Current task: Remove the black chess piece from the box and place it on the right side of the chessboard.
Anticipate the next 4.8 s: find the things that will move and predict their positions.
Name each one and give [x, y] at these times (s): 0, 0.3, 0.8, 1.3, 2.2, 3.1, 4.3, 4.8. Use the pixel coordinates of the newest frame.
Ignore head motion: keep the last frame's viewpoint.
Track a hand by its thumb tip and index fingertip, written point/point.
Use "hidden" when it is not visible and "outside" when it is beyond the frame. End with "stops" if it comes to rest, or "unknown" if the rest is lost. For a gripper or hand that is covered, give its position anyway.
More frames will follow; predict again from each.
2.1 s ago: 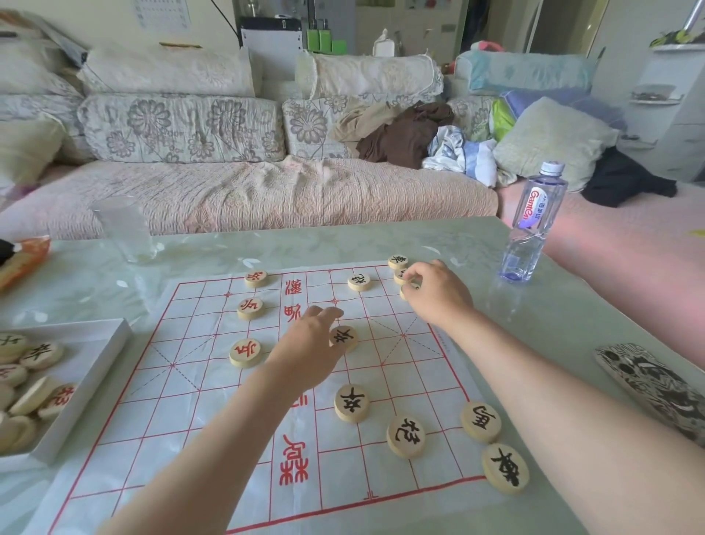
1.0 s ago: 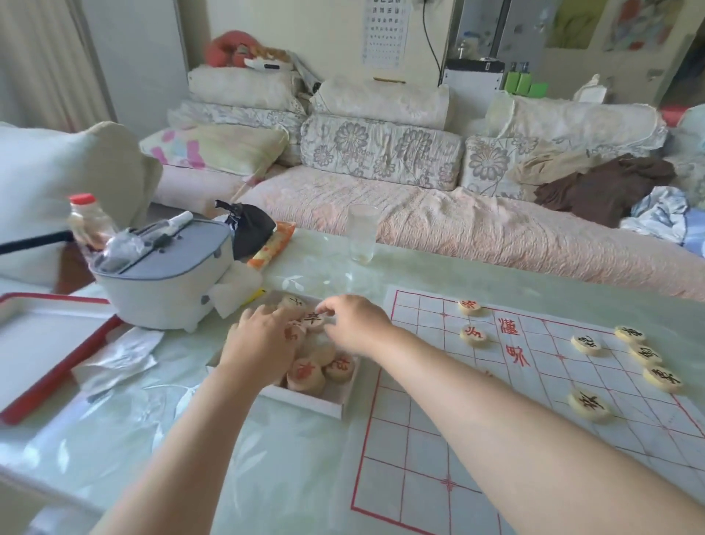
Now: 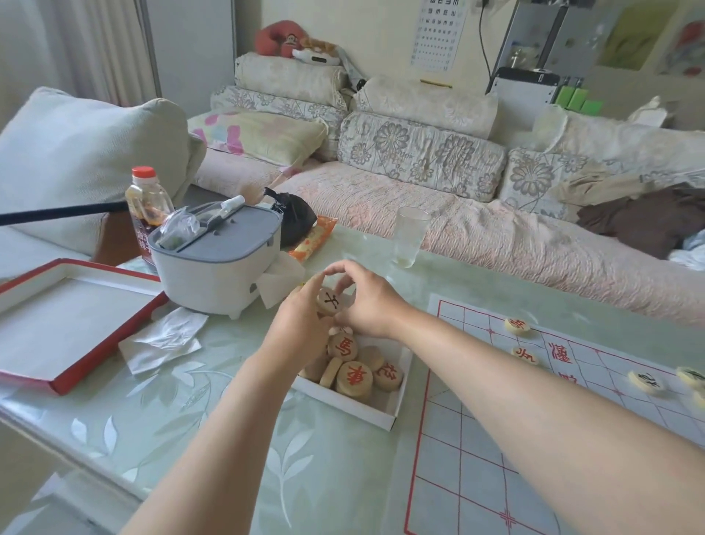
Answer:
black advisor chess piece: [328, 300] [326, 307] [331, 311] [450, 338] [588, 396] outside outside outside
black soldier chess piece: hidden hidden [364, 314] [491, 348] [622, 392] stops
left hand: [330, 315]/[323, 269] [330, 314]/[320, 288] [328, 320]/[329, 286] [454, 346]/[452, 315] [600, 417]/[590, 380] outside outside [546, 408]/[540, 394]
right hand: [330, 320]/[326, 274] [348, 313]/[342, 272] [360, 326]/[355, 298] [480, 351]/[483, 340] [622, 396]/[626, 392] outside outside [603, 430]/[592, 418]

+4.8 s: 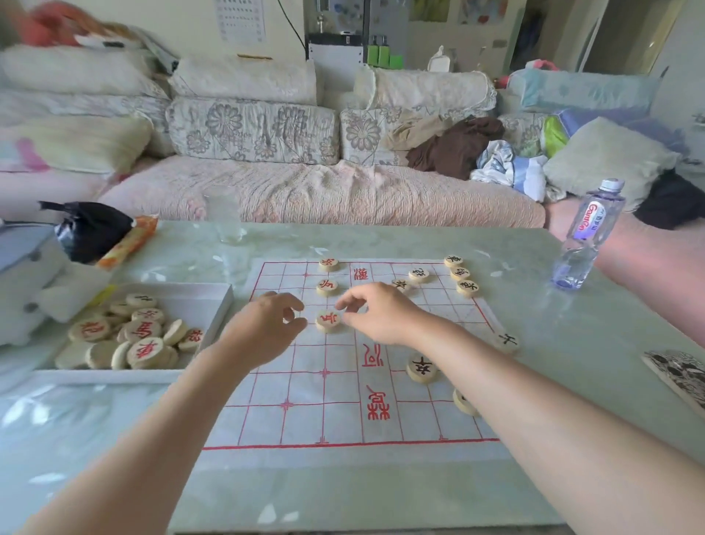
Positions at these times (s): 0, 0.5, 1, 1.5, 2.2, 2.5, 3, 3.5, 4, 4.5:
black general chess piece: hidden hidden [113, 299] [82, 300] [35, 313] [42, 310] [174, 280] [299, 294] [429, 314] [461, 313]
black advisor chess piece: hidden hidden hidden hidden [126, 300] [125, 295] [261, 271] [369, 295] [496, 303] [479, 302]
left hand: [305, 315]/[305, 307] [130, 316]/[138, 299] [96, 321]/[94, 305] [80, 312]/[77, 284] [45, 328]/[54, 293] [54, 320]/[57, 288] [178, 285]/[190, 257] [294, 289]/[307, 274] [413, 312]/[422, 299] [441, 312]/[444, 300]
right hand: [338, 316]/[336, 310] [181, 304]/[178, 294] [122, 296]/[134, 288] [111, 323]/[99, 294] [110, 309]/[111, 291] [114, 311]/[106, 278] [242, 280]/[254, 268] [355, 306]/[353, 290] [488, 314]/[495, 297] [474, 306]/[481, 300]

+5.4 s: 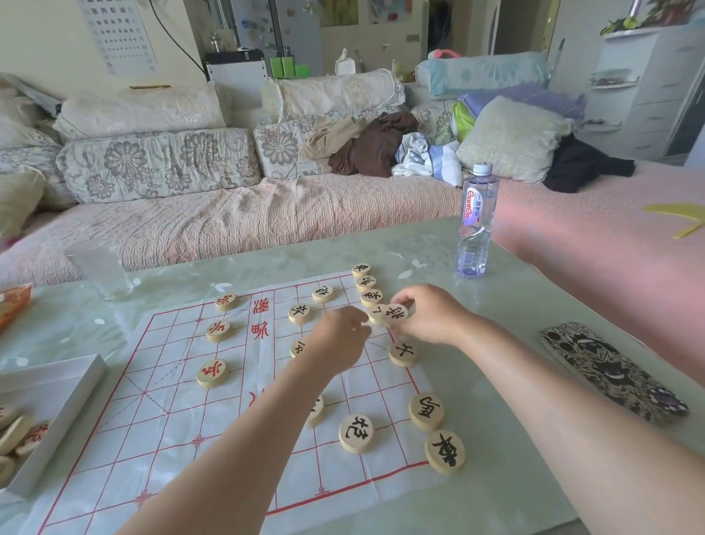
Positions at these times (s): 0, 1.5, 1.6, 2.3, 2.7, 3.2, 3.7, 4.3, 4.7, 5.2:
black general chess piece: [394, 313] [389, 331] stops
black elephant chess piece: outside outside outside outside outside outside outside outside outside [137, 369]
black soldier chess piece: hidden hidden hidden hidden hidden hidden outside outside outside [221, 343]
left hand: [366, 325]/[370, 323] [42, 415]/[55, 403] outside/[15, 403] outside outside outside outside outside outside [159, 373]/[165, 343]
right hand: [388, 330]/[389, 310] [74, 408]/[74, 409] [26, 419]/[24, 420] outside outside outside outside outside outside [199, 364]/[209, 342]

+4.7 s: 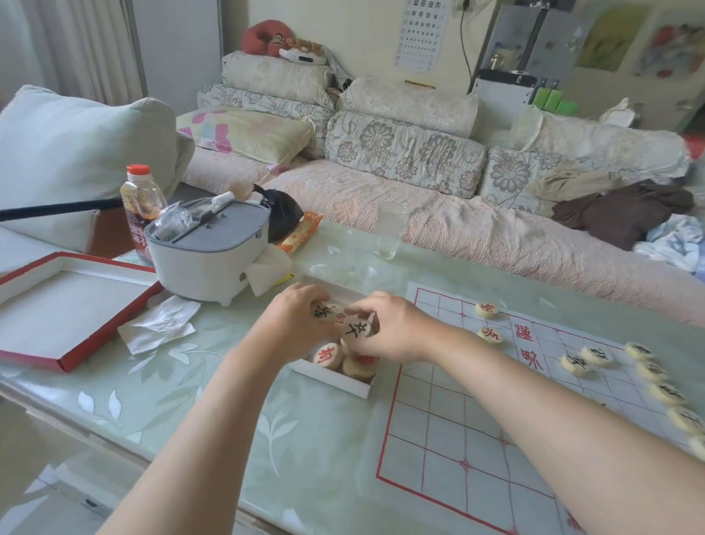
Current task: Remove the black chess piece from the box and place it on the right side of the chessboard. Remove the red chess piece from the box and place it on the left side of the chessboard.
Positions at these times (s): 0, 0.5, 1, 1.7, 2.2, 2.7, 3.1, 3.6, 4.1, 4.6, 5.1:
black elephant chess piece: [323, 311] [504, 354] [507, 352] [516, 350] [573, 377] [698, 436] outside outside outside stops
black soldier chess piece: [358, 328] [555, 367] [572, 325] [562, 327] [556, 329] stops
left hand: [340, 327]/[330, 295] [522, 368]/[521, 341] [521, 371]/[524, 335] [533, 371]/[537, 336] [611, 402]/[610, 381] outside outside outside [546, 411]/[541, 390] [339, 324]/[341, 307] [279, 329]/[280, 321]
right hand: [345, 340]/[340, 314] [543, 377]/[545, 359] [568, 323]/[575, 319] [538, 329]/[532, 339] [595, 376]/[595, 368] outside outside outside [583, 417]/[577, 418] [378, 335]/[369, 327] [334, 349]/[350, 340]

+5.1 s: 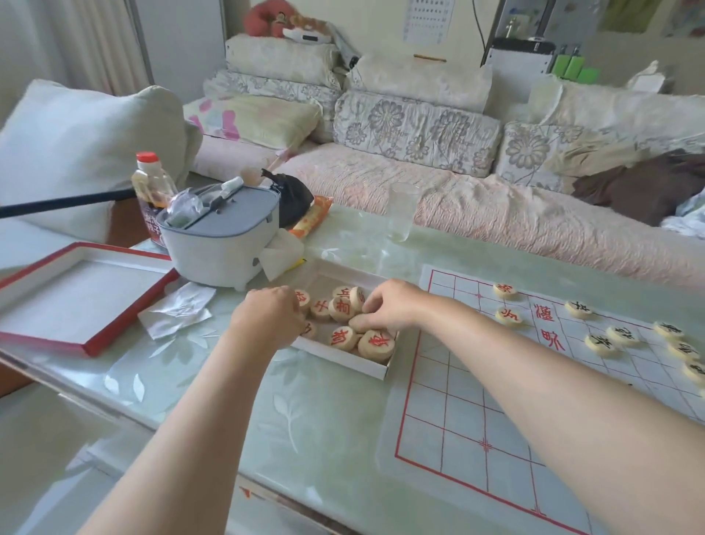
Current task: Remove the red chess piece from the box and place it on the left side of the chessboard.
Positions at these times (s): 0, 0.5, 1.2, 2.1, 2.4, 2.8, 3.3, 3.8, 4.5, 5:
red advisor chess piece: [363, 318] [362, 309] [371, 310] [423, 347] stops
black soldier chess piece: hidden hidden [327, 316] [390, 307] [451, 327] [572, 382] outside outside hidden hidden
left hand: [294, 312]/[294, 305] [302, 298]/[311, 293] [331, 325]/[327, 308] [394, 320]/[395, 293] [454, 346]/[458, 310] [587, 398]/[583, 380] [694, 495]/[681, 471] [655, 529]/[643, 481] [470, 371]/[470, 353] [326, 330]/[351, 313]
right hand: [349, 331]/[365, 322] [366, 309]/[359, 295] [371, 326]/[365, 304] [413, 363]/[423, 356] [462, 316]/[450, 325] [578, 396]/[571, 374] outside/[701, 485] outside/[697, 533] [488, 376]/[474, 368] [368, 350]/[357, 322]

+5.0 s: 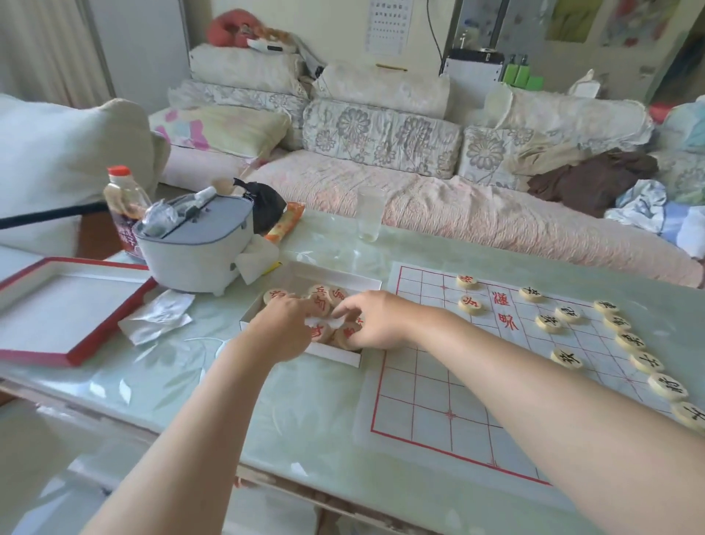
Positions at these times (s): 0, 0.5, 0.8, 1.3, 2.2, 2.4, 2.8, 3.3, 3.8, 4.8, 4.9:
red chariot chess piece: [349, 333] [356, 324] [399, 320] [417, 375] [377, 422] stops
red elephant chess piece: [317, 331] [321, 330] [330, 326] [382, 336] [376, 340] [391, 342] [390, 361] stops
red chariot chess piece: hidden hidden [348, 339] [348, 339] [348, 339] [348, 339] [348, 339] [348, 339] [346, 334] [381, 275] [399, 270]
red soldier chess piece: hidden hidden hidden hidden hidden hidden hidden [330, 327] [328, 322] [333, 279] [340, 280]
left hand: [304, 324]/[326, 308] [315, 323]/[331, 306] [322, 318]/[329, 314] [380, 321]/[393, 316] [375, 328]/[377, 324] [386, 331]/[385, 325] [362, 326]/[358, 317] [314, 313]/[324, 313] [331, 321]/[334, 309] [325, 273]/[331, 273] [332, 270]/[335, 269]
right hand: [342, 339]/[332, 316] [357, 323]/[357, 319] [403, 316]/[398, 310] [414, 377]/[412, 368] [393, 345]/[397, 333] [386, 362]/[391, 327] [385, 370]/[391, 344] [370, 326]/[356, 319] [344, 328]/[335, 318] [371, 276]/[378, 273] [390, 269]/[397, 269]

